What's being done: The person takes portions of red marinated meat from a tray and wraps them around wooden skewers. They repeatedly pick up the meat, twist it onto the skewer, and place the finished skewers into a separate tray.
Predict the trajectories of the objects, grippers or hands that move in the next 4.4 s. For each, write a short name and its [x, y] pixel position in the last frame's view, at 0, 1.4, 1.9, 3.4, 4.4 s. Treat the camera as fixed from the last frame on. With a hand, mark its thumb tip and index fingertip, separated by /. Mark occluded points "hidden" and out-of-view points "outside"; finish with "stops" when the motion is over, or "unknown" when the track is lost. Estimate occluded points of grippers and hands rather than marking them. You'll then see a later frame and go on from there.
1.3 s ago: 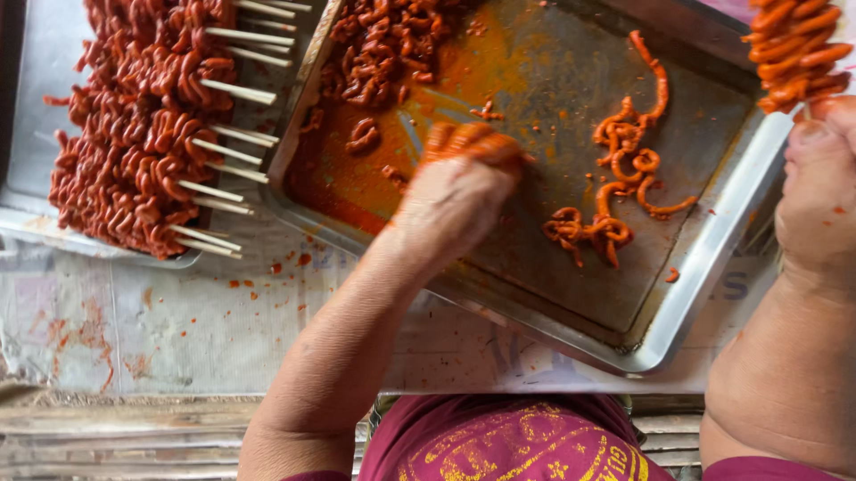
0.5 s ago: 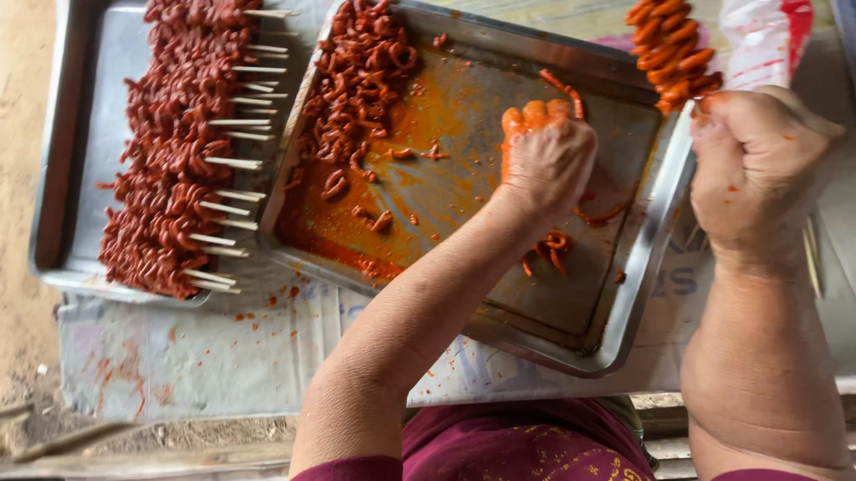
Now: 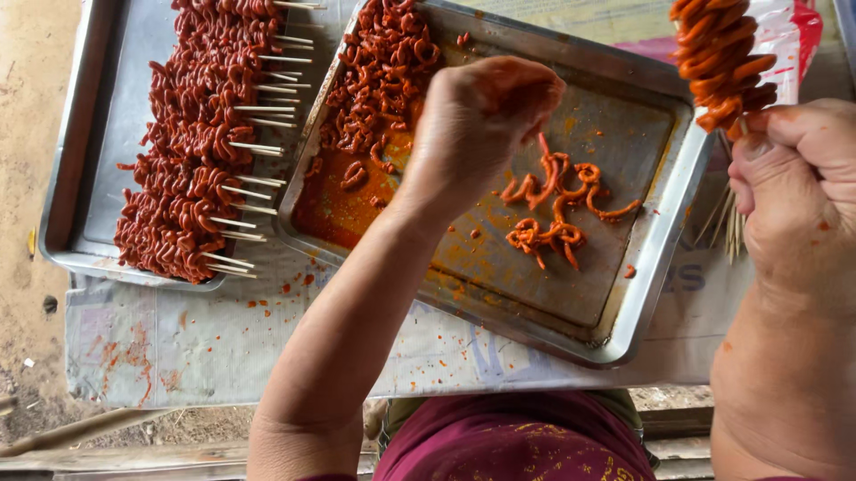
wooden skewer with coiled red meat: [720, 60] [564, 137] [590, 125] [517, 179] [510, 179]
long red marinated meat strip: [542, 176] [542, 176] [542, 176] [441, 147] [459, 140]
left hand: [556, 92]/[560, 90] [390, 139]/[390, 114] [478, 216]/[473, 202] [392, 135]/[414, 131] [416, 143]/[438, 134]
right hand: [753, 137]/[754, 143] [614, 192]/[615, 190] [641, 199]/[639, 190] [560, 209]/[564, 208] [552, 213]/[557, 213]

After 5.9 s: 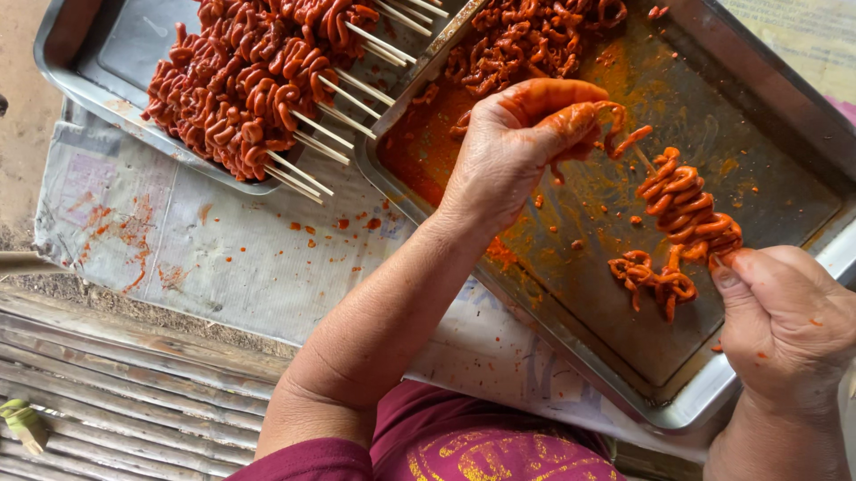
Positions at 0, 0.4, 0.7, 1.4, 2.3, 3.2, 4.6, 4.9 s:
wooden skewer with coiled red meat: [685, 207] [673, 210] [672, 210] [685, 199] [670, 209] [667, 216] stops
long red marinated meat strip: [613, 134] [600, 143] [601, 143] [640, 132] [612, 147] [602, 153] stops
left hand: [584, 114]/[595, 101] [589, 114]/[587, 91] [596, 117]/[595, 110] [594, 130]/[609, 142] [578, 119]/[585, 108] [590, 158]/[615, 94] [578, 116]/[581, 103] [585, 127]/[585, 114]
right hand: [722, 270]/[727, 263] [714, 270]/[721, 263] [714, 267]/[722, 263] [717, 267]/[721, 263] [711, 265]/[719, 260] [709, 274]/[712, 264] stops

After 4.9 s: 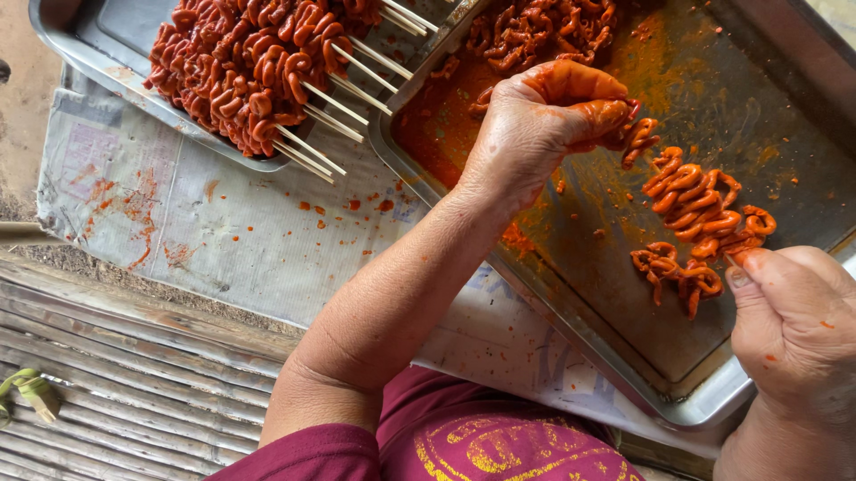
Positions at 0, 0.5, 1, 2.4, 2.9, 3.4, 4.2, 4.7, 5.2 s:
wooden skewer with coiled red meat: [695, 203] [691, 210] [700, 194] [681, 203] [677, 203] [677, 203] [674, 204] [694, 202] [693, 200]
long red marinated meat strip: [637, 136] [631, 142] [656, 110] [627, 131] [627, 136] [628, 133] [651, 154] [684, 165] [672, 158]
left hand: [619, 109]/[619, 95] [627, 122]/[617, 110] [611, 99]/[600, 106] [602, 99]/[614, 99] [601, 104]/[611, 105] [602, 104]/[614, 104] [639, 134]/[650, 129] [674, 174]/[683, 142] [687, 180]/[684, 160]
right hand: [737, 270]/[743, 266] [736, 280]/[742, 274] [734, 270]/[737, 264] [723, 270]/[732, 262] [722, 269]/[729, 263] [718, 271]/[729, 266] [711, 272]/[720, 267] [726, 268]/[739, 272] [726, 272]/[740, 270]

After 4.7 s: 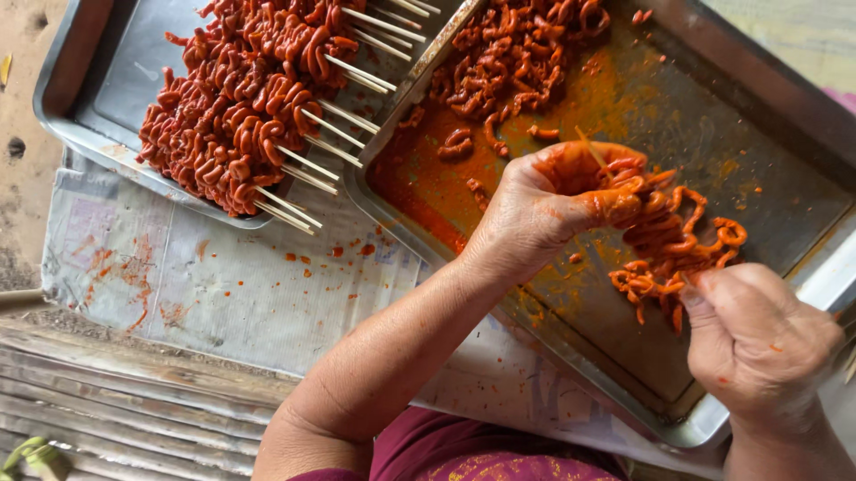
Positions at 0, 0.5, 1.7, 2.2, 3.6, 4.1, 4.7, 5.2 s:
wooden skewer with coiled red meat: [651, 220] [651, 219] [703, 242] [695, 241] [649, 221] [637, 217] [641, 220] [644, 229]
long red marinated meat strip: [637, 187] [627, 180] [680, 195] [674, 196] [633, 177] [619, 175] [614, 175] [612, 180]
left hand: [627, 196]/[634, 165] [642, 200]/[639, 181] [652, 207]/[685, 183] [634, 213]/[663, 192] [661, 264]/[675, 216] [664, 269]/[671, 223] [647, 230]/[671, 212] [624, 202]/[635, 174]
right hand: [690, 281]/[703, 285] [692, 286]/[703, 283] [770, 328]/[765, 302] [759, 329]/[753, 305] [695, 306]/[706, 306] [694, 304]/[698, 297] [681, 297]/[694, 303] [689, 301]/[698, 301]

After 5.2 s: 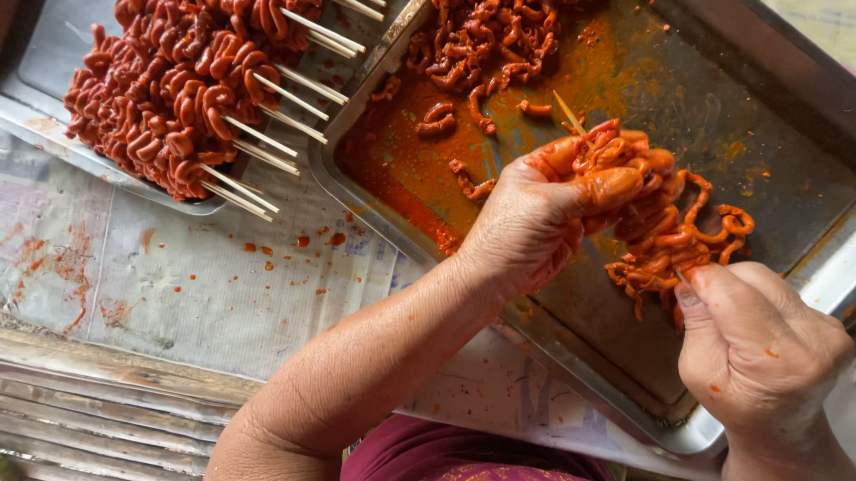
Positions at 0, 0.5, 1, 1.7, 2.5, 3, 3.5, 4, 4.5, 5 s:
wooden skewer with coiled red meat: [642, 203] [644, 210] [643, 220] [682, 219] [728, 218] [708, 228] [712, 180] outside [844, 161] [849, 171]
long red marinated meat strip: [609, 151] [624, 161] [623, 180] [667, 177] [712, 175] [693, 184] [699, 136] outside [848, 107] [848, 122]
red marinated meat strip: [697, 194] [697, 194] [697, 194] [697, 194] [697, 194] [697, 194] [697, 194] [697, 194] [691, 213] [660, 153]
left hand: [622, 173]/[633, 144] [591, 149]/[618, 125] [612, 169]/[628, 156] [606, 141]/[626, 109] [678, 236]/[696, 212] [672, 228]/[679, 226] [485, 48]/[477, 23] [524, 146]/[504, 101] [659, 201]/[653, 192] [651, 138]/[663, 140]
right hand: [688, 280]/[698, 279] [695, 285]/[701, 281] [691, 289]/[698, 282] [737, 292]/[743, 268] [802, 309]/[772, 282] [777, 317]/[753, 287] [746, 268]/[740, 261] outside/[842, 249] outside/[853, 263] outside

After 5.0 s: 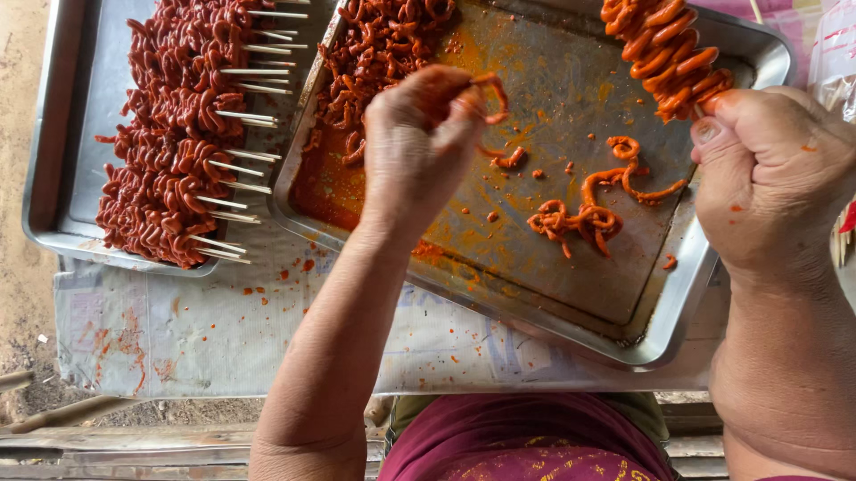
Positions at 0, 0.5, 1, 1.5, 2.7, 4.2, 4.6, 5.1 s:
wooden skewer with coiled red meat: [666, 53] [570, 76] [550, 134] [562, 129] [562, 104] [567, 129] [574, 128] [569, 135]
long red marinated meat strip: [642, 13] [535, 38] [513, 116] [529, 109] [532, 75] [533, 109] [540, 107] [535, 117]
red marinated meat strip: [492, 102] [443, 123] [432, 85] [429, 86] [486, 55] [451, 76] [445, 87] [446, 96]
left hand: [474, 92]/[487, 91] [437, 100]/[441, 89] [409, 82]/[430, 71] [397, 77]/[424, 64] [470, 97]/[494, 97] [419, 81]/[435, 70] [425, 87]/[429, 53] [405, 75]/[407, 56]
right hand: [730, 128]/[713, 131] [645, 145]/[652, 147] [609, 175]/[614, 162] [619, 171]/[623, 163] [608, 159]/[608, 160] [632, 183]/[630, 175] stops

